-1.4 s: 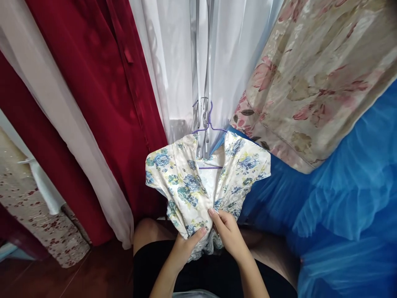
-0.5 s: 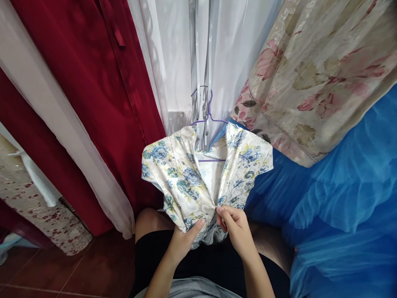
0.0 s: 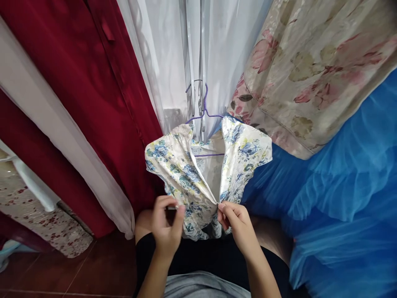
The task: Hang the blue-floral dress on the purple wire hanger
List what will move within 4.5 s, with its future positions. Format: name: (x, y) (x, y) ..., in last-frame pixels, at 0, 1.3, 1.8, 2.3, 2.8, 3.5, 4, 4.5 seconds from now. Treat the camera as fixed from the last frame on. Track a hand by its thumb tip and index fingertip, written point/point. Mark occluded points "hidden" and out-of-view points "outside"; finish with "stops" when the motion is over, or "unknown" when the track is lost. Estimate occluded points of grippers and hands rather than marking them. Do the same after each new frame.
blue-floral dress: (205, 182) (208, 176) (206, 176) (206, 176) (201, 176) (208, 179) (211, 173) (213, 179)
left hand: (182, 205)/(176, 202) (214, 213)/(215, 212) (210, 215)/(212, 214) (209, 208)/(207, 205) (208, 205)/(204, 205) (199, 172)/(197, 160) (171, 113)/(174, 116) (165, 167)/(167, 170)
right hand: (219, 203)/(219, 223) (217, 202)/(217, 222) (212, 203)/(213, 226) (210, 206)/(210, 226) (212, 172)/(222, 187) (209, 139)/(208, 152) (205, 154)/(207, 168) (228, 178)/(227, 188)

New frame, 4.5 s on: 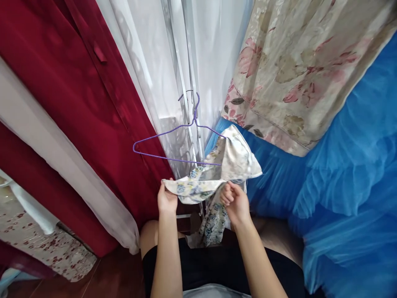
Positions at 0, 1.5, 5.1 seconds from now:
blue-floral dress: (214, 184) (256, 249) (195, 189)
left hand: (166, 176)/(168, 179) (199, 255)/(194, 253) unknown
right hand: (228, 181)/(229, 192) (281, 213)/(271, 208) (222, 213)/(220, 222)

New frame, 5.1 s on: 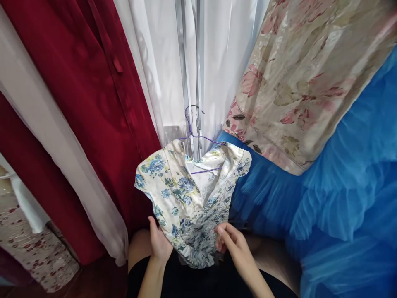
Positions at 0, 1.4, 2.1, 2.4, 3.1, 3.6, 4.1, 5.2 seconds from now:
blue-floral dress: (192, 199) (197, 194) (195, 180) (204, 203) (210, 250) (222, 211) (200, 206) (189, 196)
right hand: (218, 226)/(215, 236) (203, 154)/(200, 160) (199, 180)/(197, 187) (228, 201)/(224, 205) (211, 231)/(214, 235) (251, 163)/(256, 167) (209, 145)/(209, 150) (233, 154)/(228, 158)

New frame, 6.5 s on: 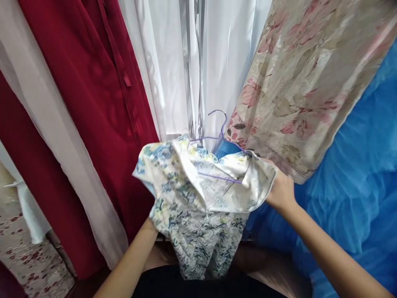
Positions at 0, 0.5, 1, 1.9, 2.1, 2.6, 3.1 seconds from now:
blue-floral dress: (203, 205) (198, 209) (203, 205) (209, 206) (209, 202) (205, 200) (207, 197)
purple wire hanger: (217, 149) (202, 155) (207, 154) stops
right hand: (253, 179)/(253, 161) (232, 186)/(233, 160) (224, 225)/(221, 240) (214, 231)/(217, 241) (213, 236)/(213, 243) (217, 192)/(216, 199) (215, 167)/(213, 170)

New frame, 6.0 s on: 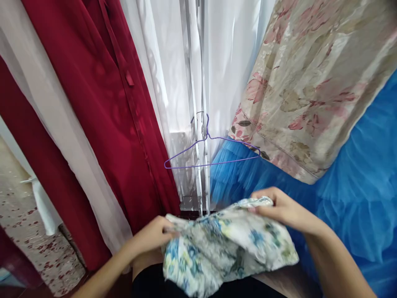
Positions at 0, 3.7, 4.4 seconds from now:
blue-floral dress: (226, 244) hidden (194, 203)
right hand: (249, 214)/(250, 217) (248, 248)/(244, 265) (214, 220)/(218, 239)

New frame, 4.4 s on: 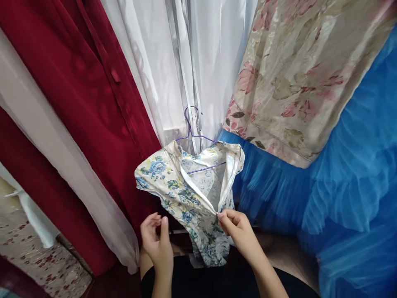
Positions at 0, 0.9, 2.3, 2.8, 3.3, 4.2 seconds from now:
blue-floral dress: (195, 197) (202, 192) (207, 207) (218, 244) (243, 260) (209, 212)
left hand: (169, 217)/(160, 213) (216, 224)/(216, 232) unknown
right hand: (216, 212)/(222, 229) (199, 145)/(197, 156) (211, 208)/(212, 223) (215, 233)/(216, 233) (259, 245)/(259, 242) (220, 149)/(217, 147)

